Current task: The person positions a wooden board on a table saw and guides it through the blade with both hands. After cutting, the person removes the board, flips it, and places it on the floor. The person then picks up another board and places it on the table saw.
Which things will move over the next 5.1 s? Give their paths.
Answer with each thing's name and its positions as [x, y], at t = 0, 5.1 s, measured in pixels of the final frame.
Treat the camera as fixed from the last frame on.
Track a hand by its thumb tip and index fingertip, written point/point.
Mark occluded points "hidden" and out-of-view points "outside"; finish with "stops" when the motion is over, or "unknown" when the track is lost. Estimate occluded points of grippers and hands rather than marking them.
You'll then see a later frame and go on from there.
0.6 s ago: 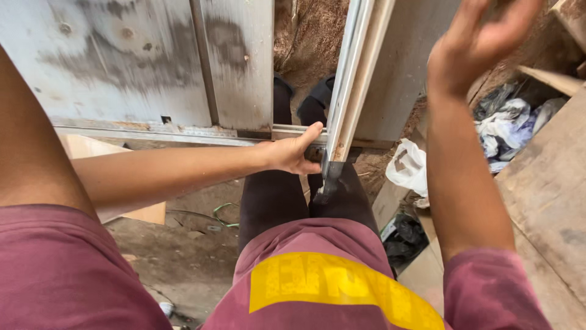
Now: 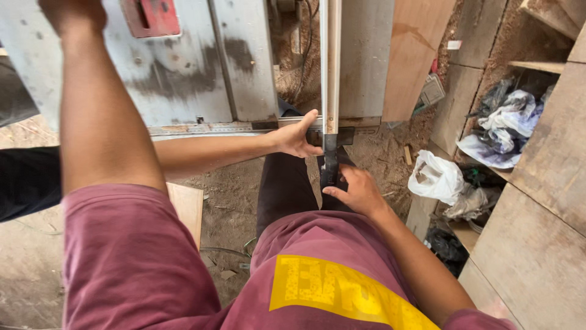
left hand: [306, 120]/[332, 145] [322, 118]/[357, 140]

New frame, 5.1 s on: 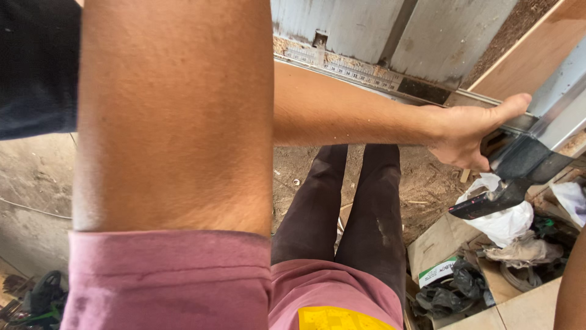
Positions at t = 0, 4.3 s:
left hand: [453, 111]/[499, 163] [520, 87]/[523, 155]

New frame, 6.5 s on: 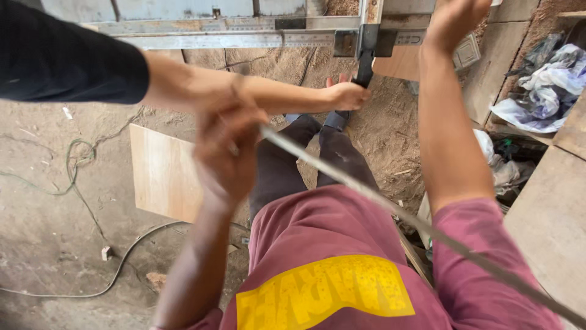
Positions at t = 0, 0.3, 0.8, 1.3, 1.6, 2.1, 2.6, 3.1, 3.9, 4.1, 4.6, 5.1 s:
orange tape measure: [245, 133] [273, 206] [280, 202] [299, 217] [308, 227] [284, 258] [262, 255] [297, 201] outside outside outside outside
left hand: [252, 122]/[255, 118] [283, 197]/[285, 192] [289, 180]/[291, 174] [309, 198]/[309, 196] [325, 212]/[324, 213] [300, 244]/[299, 243] [267, 232]/[280, 228] [291, 177]/[292, 150] [250, 145]/[254, 158] [268, 112]/[266, 112] [151, 100]/[186, 74] [159, 215]/[175, 218]
right hand: outside [362, 188]/[358, 162] [450, 208]/[409, 176] [485, 165]/[454, 153] [490, 183]/[465, 173] [428, 215]/[405, 209] [274, 238]/[272, 230] [292, 182]/[279, 162] outside outside [196, 121]/[166, 104] [218, 137]/[225, 127]

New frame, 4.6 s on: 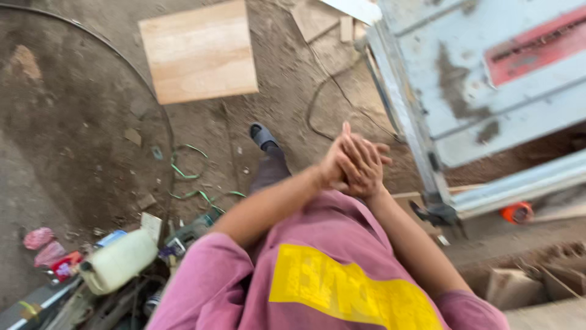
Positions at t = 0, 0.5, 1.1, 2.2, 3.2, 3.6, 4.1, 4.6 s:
light wooden board: [200, 52] [200, 52] [211, 85] [325, 137] [378, 152] [378, 150] [353, 137] [348, 138]
left hand: [340, 123]/[360, 132] [179, 101]/[183, 117] [230, 108]/[231, 110] [223, 174]/[235, 166] [293, 188]/[296, 195] [289, 191]/[291, 198] [276, 189]/[278, 198] [274, 187]/[274, 195]
right hand: [347, 170]/[351, 145] [295, 141]/[305, 145] [240, 41]/[250, 62] [431, 139]/[467, 138] [376, 226]/[383, 229] [327, 206]/[366, 208] [376, 172]/[416, 167] [377, 209]/[391, 221]

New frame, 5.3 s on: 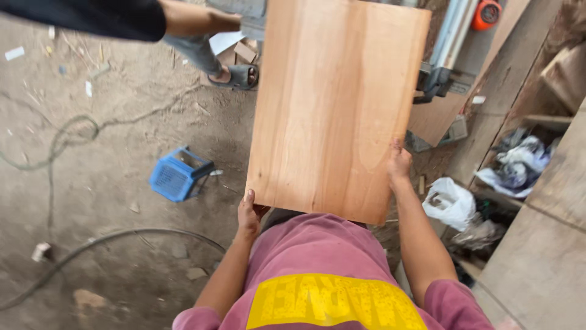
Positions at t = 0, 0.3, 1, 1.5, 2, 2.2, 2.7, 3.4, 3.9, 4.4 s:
light wooden board: [335, 108] [336, 114] [337, 99] [332, 99] [335, 96] [341, 94] [340, 105] [337, 105] [333, 112] [331, 121]
left hand: [250, 189]/[263, 187] [231, 192]/[253, 182] [268, 220]/[269, 189] [252, 216]/[261, 189] [260, 208]/[264, 187] [275, 207]/[277, 188] [276, 185]/[277, 178] [259, 188]/[262, 185] [262, 191]/[262, 191] [269, 195]/[271, 195]
right hand: [397, 134]/[386, 148] [407, 140]/[397, 148] [423, 130]/[437, 138] [429, 126]/[433, 136] [428, 130]/[439, 141] [424, 133]/[436, 142] [393, 148]/[422, 141] [346, 93]/[375, 61] [354, 86]/[377, 57] [375, 66]/[391, 50]

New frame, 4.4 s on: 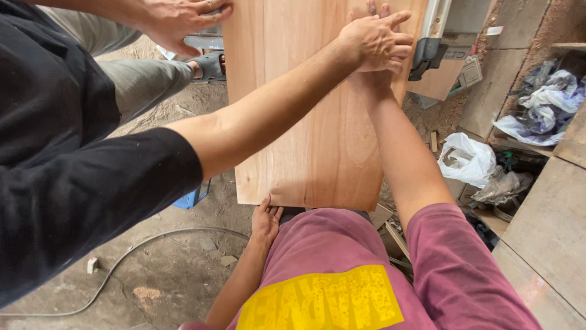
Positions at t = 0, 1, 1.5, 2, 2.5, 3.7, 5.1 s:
light wooden board: [313, 105] [308, 104] [307, 104] [309, 91] [312, 92] [311, 90] [310, 85]
left hand: [267, 195]/[270, 192] [287, 203]/[288, 201] [285, 202]/[287, 202] [285, 198]/[287, 198] [284, 199]/[285, 195] [296, 195]/[298, 200] [296, 196]/[298, 201]
right hand: [349, 30]/[366, 4] [337, 47]/[353, 9] [335, 45]/[352, 7] [335, 40]/outside [334, 39]/outside [336, 37]/outside [306, 26]/outside

